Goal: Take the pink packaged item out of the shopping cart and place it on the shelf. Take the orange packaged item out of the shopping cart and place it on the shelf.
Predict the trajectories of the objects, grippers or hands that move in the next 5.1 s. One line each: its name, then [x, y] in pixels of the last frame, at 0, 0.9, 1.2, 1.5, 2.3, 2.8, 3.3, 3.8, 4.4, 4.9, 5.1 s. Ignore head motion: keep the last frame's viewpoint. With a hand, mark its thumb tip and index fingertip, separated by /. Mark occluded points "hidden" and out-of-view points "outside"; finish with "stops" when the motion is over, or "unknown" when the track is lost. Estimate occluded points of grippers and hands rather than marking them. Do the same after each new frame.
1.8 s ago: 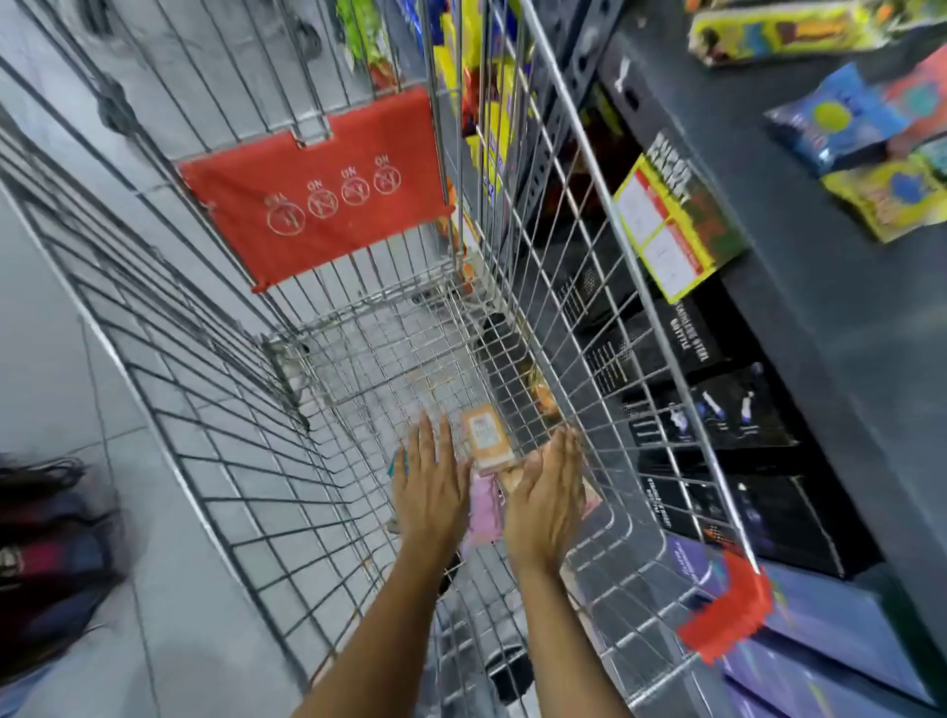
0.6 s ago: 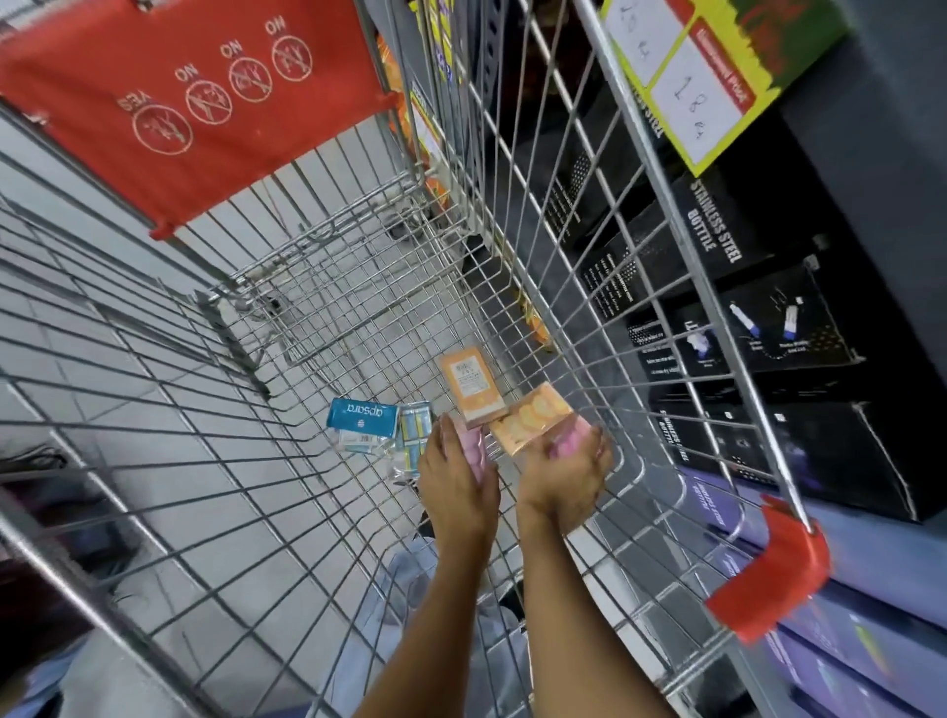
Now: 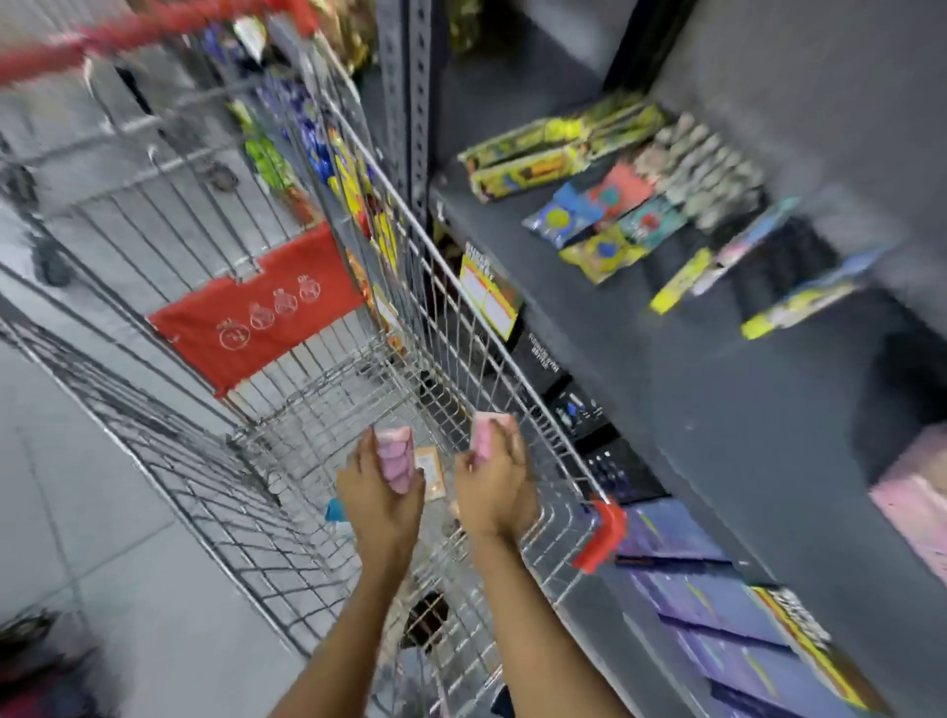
pink eraser pack: [394, 457] outside outside outside outside outside stops
pink eraser pack: [488, 435] outside outside outside outside outside stops
left hand: [419, 463]/[374, 429] outside outside outside outside outside [901, 438]/[871, 368] [434, 392]/[407, 358] [444, 460]/[397, 448] [447, 456]/[439, 451] [456, 479]/[427, 453]
right hand: [464, 455]/[483, 419] outside outside outside outside outside outside [493, 419]/[504, 386] [463, 476]/[488, 466] [458, 498]/[476, 470] [464, 504]/[493, 479]

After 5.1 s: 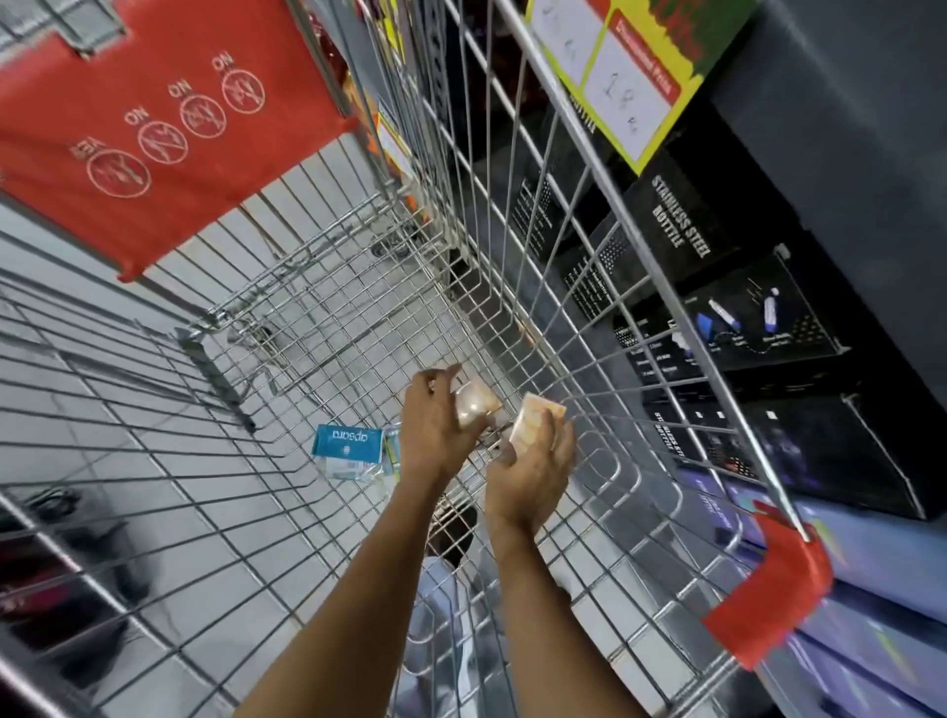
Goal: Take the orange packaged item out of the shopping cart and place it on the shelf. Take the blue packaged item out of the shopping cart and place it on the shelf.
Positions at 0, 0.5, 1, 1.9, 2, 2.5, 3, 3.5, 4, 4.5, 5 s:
orange eraser pack: [475, 403] [469, 395] [419, 363] hidden hidden hidden hidden hidden hidden hidden hidden
orange eraser pack: [536, 422] [536, 423] [528, 393] hidden hidden hidden hidden hidden hidden hidden hidden
left hand: [494, 412]/[454, 370] [486, 410]/[446, 366] [455, 358]/[386, 336] unknown
right hand: [505, 445]/[550, 413] [500, 439]/[550, 407] [486, 412]/[547, 370] unknown

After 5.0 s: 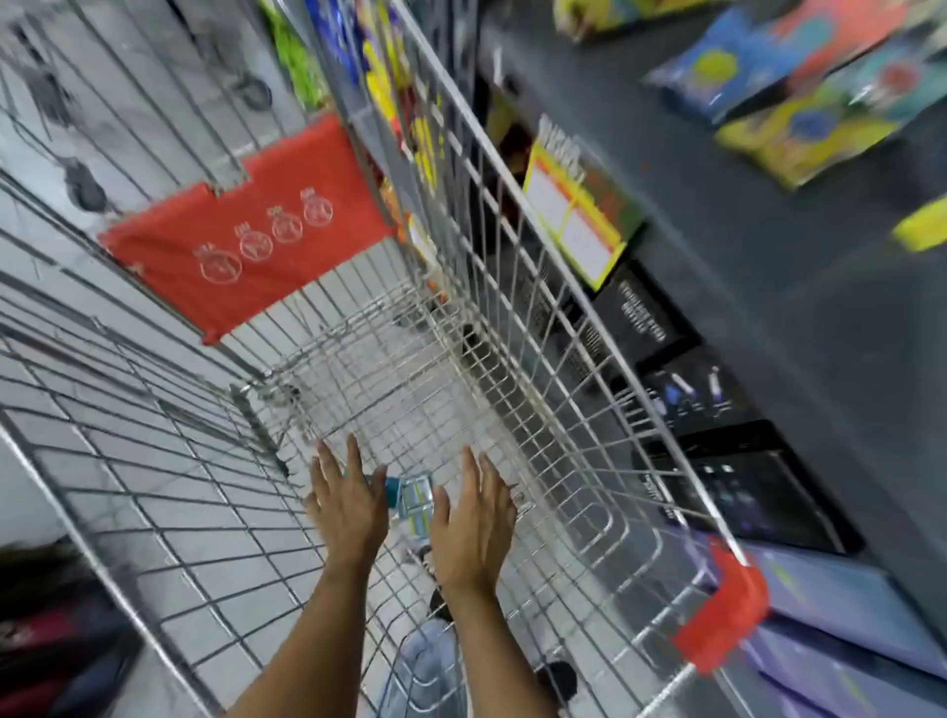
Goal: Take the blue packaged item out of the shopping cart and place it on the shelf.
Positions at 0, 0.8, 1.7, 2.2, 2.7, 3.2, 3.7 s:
blue Apsara eraser packet: [388, 493] [402, 476] [435, 493] [425, 468] [416, 255] hidden hidden
blue striped eraser packet: [417, 508] [498, 485] [499, 479] [494, 454] [592, 253] hidden hidden
left hand: [378, 464]/[344, 438] [410, 476]/[377, 471] [453, 518]/[409, 469] [444, 483]/[388, 435] [484, 294]/[343, 199] unknown
right hand: [430, 491]/[458, 452] [496, 506]/[526, 461] [488, 501]/[519, 456] [473, 467]/[522, 428] [544, 344]/[658, 252] unknown

